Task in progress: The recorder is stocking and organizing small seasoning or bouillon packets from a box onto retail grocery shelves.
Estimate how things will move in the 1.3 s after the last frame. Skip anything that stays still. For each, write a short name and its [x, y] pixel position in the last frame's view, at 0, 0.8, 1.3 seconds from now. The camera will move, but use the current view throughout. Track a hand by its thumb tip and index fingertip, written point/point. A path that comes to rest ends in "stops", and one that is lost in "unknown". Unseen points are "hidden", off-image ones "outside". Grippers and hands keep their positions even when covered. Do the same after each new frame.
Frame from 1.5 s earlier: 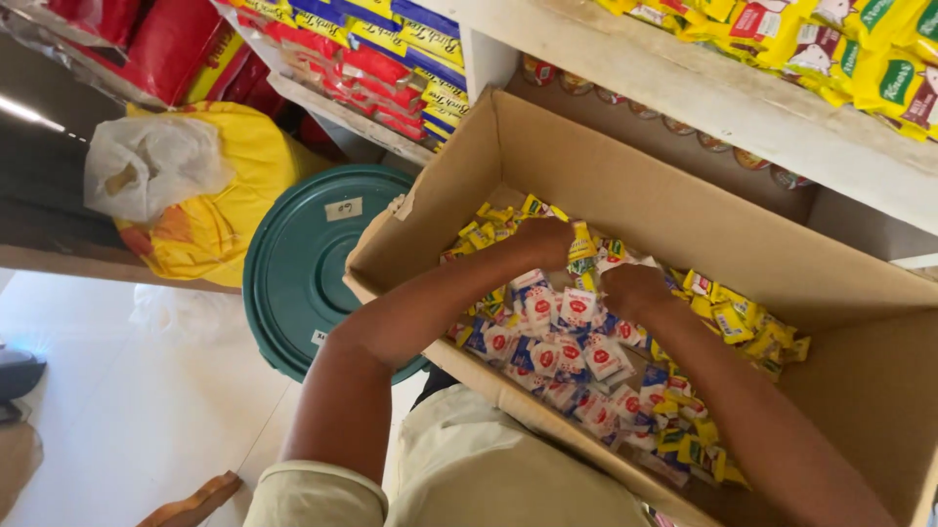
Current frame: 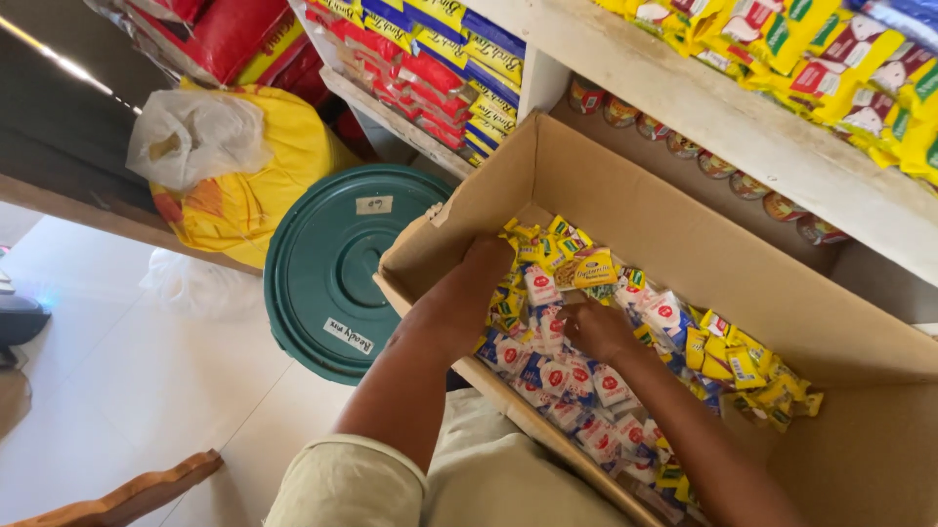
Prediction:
left hand: [481, 307]/[487, 301] [571, 293]/[578, 289] [593, 244]/[597, 235]
right hand: [568, 329]/[561, 321] [578, 314]/[573, 303] [609, 268]/[606, 267]

